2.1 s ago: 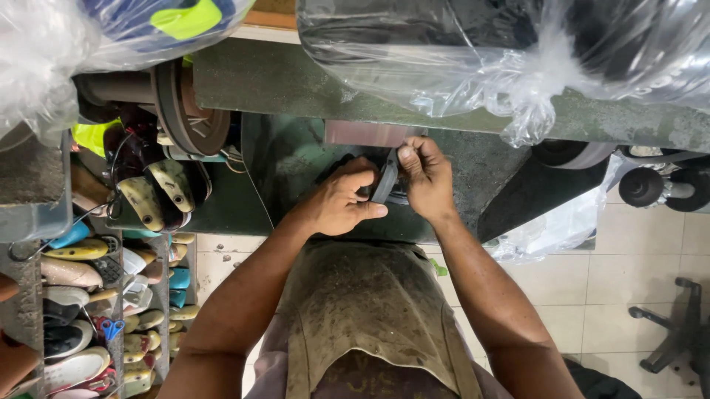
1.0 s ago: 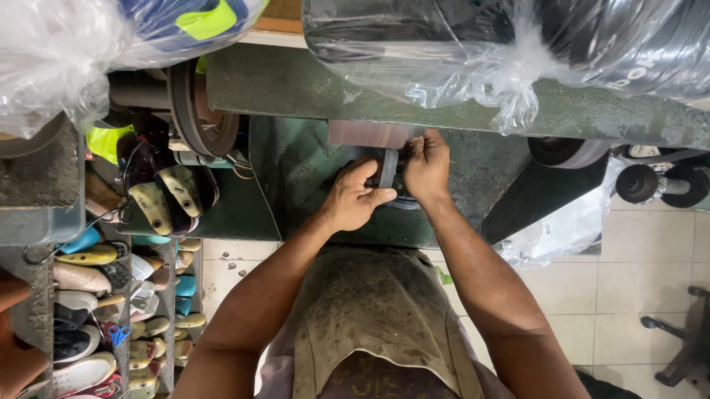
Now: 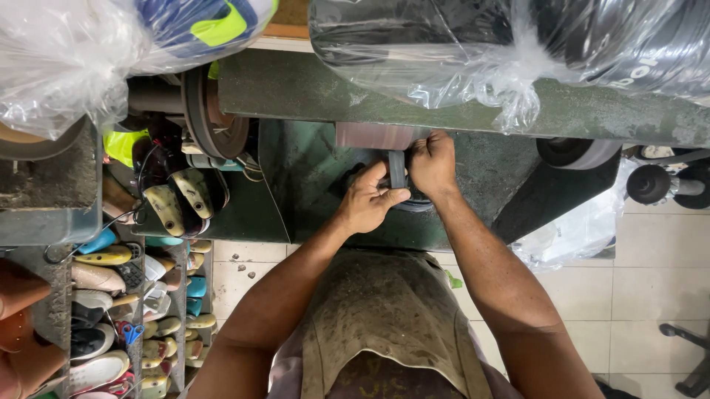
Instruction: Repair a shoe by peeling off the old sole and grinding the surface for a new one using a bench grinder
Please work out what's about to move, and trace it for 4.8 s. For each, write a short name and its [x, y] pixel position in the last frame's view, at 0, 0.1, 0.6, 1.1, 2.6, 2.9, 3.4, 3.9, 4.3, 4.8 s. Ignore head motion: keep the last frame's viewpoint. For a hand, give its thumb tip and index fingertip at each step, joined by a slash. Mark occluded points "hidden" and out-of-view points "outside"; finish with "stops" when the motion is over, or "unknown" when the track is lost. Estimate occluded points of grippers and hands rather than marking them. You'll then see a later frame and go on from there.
dark gray U-shaped rubber heel insert: [398, 171] [398, 171] [399, 169] [400, 170] [396, 169] [392, 167] [405, 224] [426, 269] [458, 298] [495, 316]
black sandal with loose sole: [389, 188] [389, 188] [389, 188] [389, 188] [389, 188] [389, 188] [389, 188] [389, 188] [396, 190] [404, 228]
left hand: [407, 192]/[406, 172] [407, 191]/[406, 171] [410, 188]/[407, 166] [411, 189]/[409, 166] [398, 188]/[394, 172] [392, 188]/[386, 177] [403, 259]/[400, 235] [429, 247]/[427, 248] [391, 226]/[400, 183] [394, 252]/[404, 202]
right hand: [420, 141]/[406, 150] [422, 139]/[407, 151] [420, 137]/[404, 147] [417, 130]/[400, 142] [417, 129]/[407, 135] [410, 131]/[398, 132] [394, 238]/[415, 203] [420, 293]/[419, 255] [454, 297]/[451, 285] [470, 334]/[506, 302]

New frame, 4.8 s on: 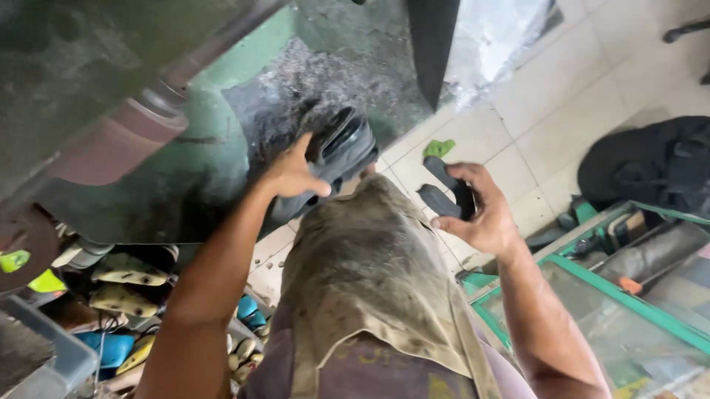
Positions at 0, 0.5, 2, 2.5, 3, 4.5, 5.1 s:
dark gray U-shaped rubber heel insert: [449, 191] [416, 243] [579, 252] [505, 261] [471, 375] [395, 325] [289, 250]
black sandal with loose sole: [325, 164] [324, 274] [580, 338] [495, 362] outside outside [376, 248]
left hand: [327, 197]/[309, 137] [329, 297]/[344, 214] [560, 311]/[527, 224] [520, 276]/[504, 204] outside/[536, 367] [361, 336]/[386, 294] [255, 270]/[245, 233]
right hand: [435, 224]/[453, 169] [411, 280]/[402, 223] [623, 244]/[627, 211] [548, 262]/[532, 225] [492, 372]/[516, 313] [466, 396]/[476, 392] [413, 180]/[423, 168]

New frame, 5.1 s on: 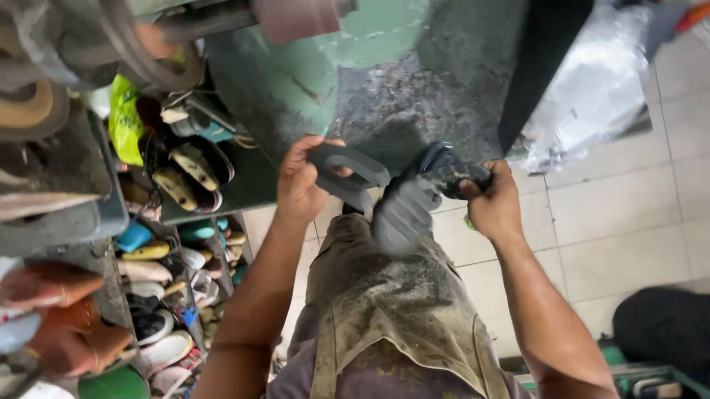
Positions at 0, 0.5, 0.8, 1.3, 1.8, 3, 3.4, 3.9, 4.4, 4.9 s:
dark gray U-shaped rubber heel insert: [345, 172] [329, 148] [343, 147] [359, 116] [365, 80] [350, 68] stops
black sandal with loose sole: [422, 195] [353, 111] [329, 64] stops
left hand: [313, 171]/[319, 141] [298, 138]/[322, 160] [334, 135]/[344, 159] [354, 121]/[356, 101] [368, 100]/[364, 79] [364, 72]/[343, 60] stops
right hand: [467, 182]/[479, 175] [398, 143]/[425, 112] [326, 173]/[339, 115] [375, 113]/[367, 111] [375, 71]/[365, 60] [336, 59]/[334, 48] [341, 62]/[338, 51] [339, 63]/[330, 51] stops

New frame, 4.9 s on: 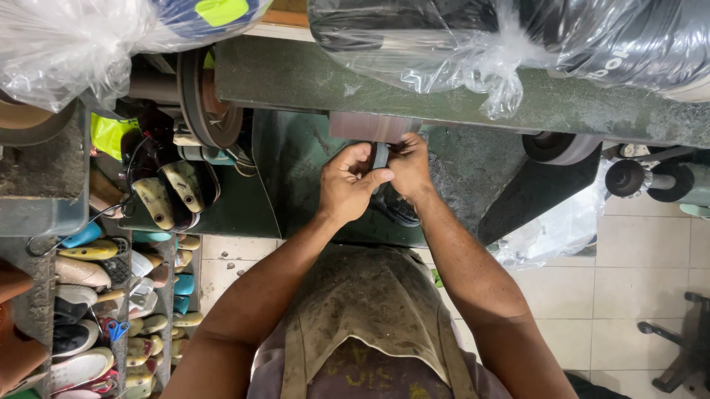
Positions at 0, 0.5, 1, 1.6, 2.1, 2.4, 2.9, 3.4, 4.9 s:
dark gray U-shaped rubber heel insert: [382, 156] [380, 156] [383, 156] [385, 156] [378, 154] [380, 155] [381, 182] [446, 272] outside
black sandal with loose sole: [394, 201] [394, 201] [394, 201] [394, 201] [394, 201] [394, 201] [394, 201] [398, 190] outside
left hand: [394, 169]/[378, 151] [396, 163]/[383, 147] [399, 167]/[387, 152] [401, 168]/[387, 151] [390, 163]/[374, 147] [392, 166]/[375, 148] [380, 186]/[378, 169] [366, 214]/[390, 198] [450, 392]/[467, 359]
right hand: [372, 146]/[369, 139] [381, 145]/[373, 136] [388, 144]/[379, 135] [386, 138]/[377, 131] [372, 149]/[371, 139] [372, 145]/[370, 136] [384, 182]/[405, 167] [439, 278]/[444, 270] [500, 374]/[492, 369]

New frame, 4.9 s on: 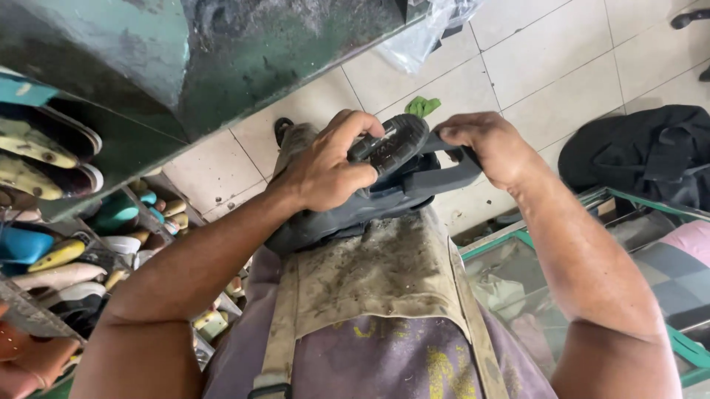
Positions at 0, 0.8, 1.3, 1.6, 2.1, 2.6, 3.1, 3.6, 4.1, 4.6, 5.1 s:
dark gray U-shaped rubber heel insert: [444, 170] [442, 183] [408, 183] [394, 168] [383, 171] [451, 125] [400, 147] [422, 50] [415, 116] [422, 115] [433, 210]
black sandal with loose sole: [349, 197] [403, 222] [330, 192] [310, 180] [305, 183] hidden hidden hidden [311, 249] [292, 213] [264, 320]
left hand: [369, 176]/[381, 132] [402, 204]/[419, 126] [372, 186]/[399, 123] [377, 159]/[392, 128] [368, 153]/[388, 125] [406, 136]/[423, 4] [355, 148]/[371, 74] [428, 136]/[386, 41] [426, 63]/[460, 12] [428, 71]/[440, 47] [414, 262]/[479, 141]
right hand: [443, 132]/[435, 133] [440, 141]/[428, 149] [411, 133]/[397, 135] [424, 125]/[407, 119] [399, 142]/[404, 122] [384, 209]/[444, 3] [374, 219]/[387, 93] [422, 117]/[469, 42] [450, 121]/[499, 41] [435, 122]/[460, 60] [442, 226]/[499, 151]

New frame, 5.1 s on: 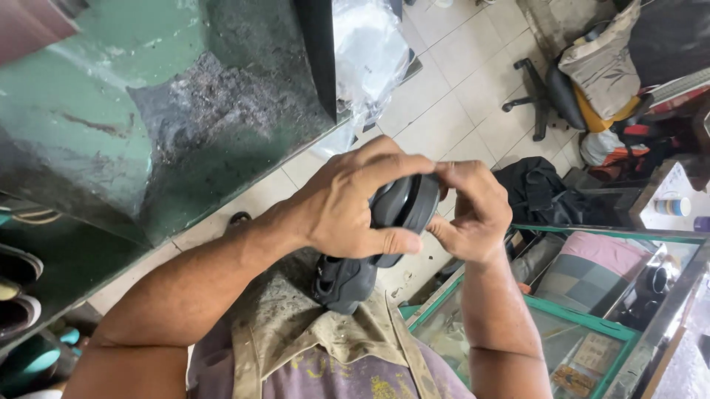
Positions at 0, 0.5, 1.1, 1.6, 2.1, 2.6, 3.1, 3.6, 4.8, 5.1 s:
dark gray U-shaped rubber heel insert: [415, 213] [387, 220] [351, 196] [329, 195] [329, 207] [345, 206] [363, 200] [384, 202] [401, 231] [414, 248]
black sandal with loose sole: [372, 242] [360, 245] [343, 233] [348, 237] [351, 248] [343, 248] [347, 245] [367, 241] [370, 257] [369, 267]
left hand: [415, 245]/[430, 164] [376, 252]/[415, 187] [319, 220]/[361, 152] [291, 221]/[334, 153] [301, 234]/[337, 168] [319, 235]/[354, 166] [350, 223]/[380, 167] [384, 226]/[421, 167] [382, 270]/[419, 205] [385, 296]/[430, 219]
right hand: [423, 223]/[441, 171] [395, 243]/[424, 209] [409, 289]/[407, 293] [389, 309]/[395, 308] [401, 301]/[407, 306] [418, 298]/[420, 288] [421, 244]/[425, 229] [410, 210]/[428, 165] [438, 250]/[442, 258] [440, 257]/[449, 270]

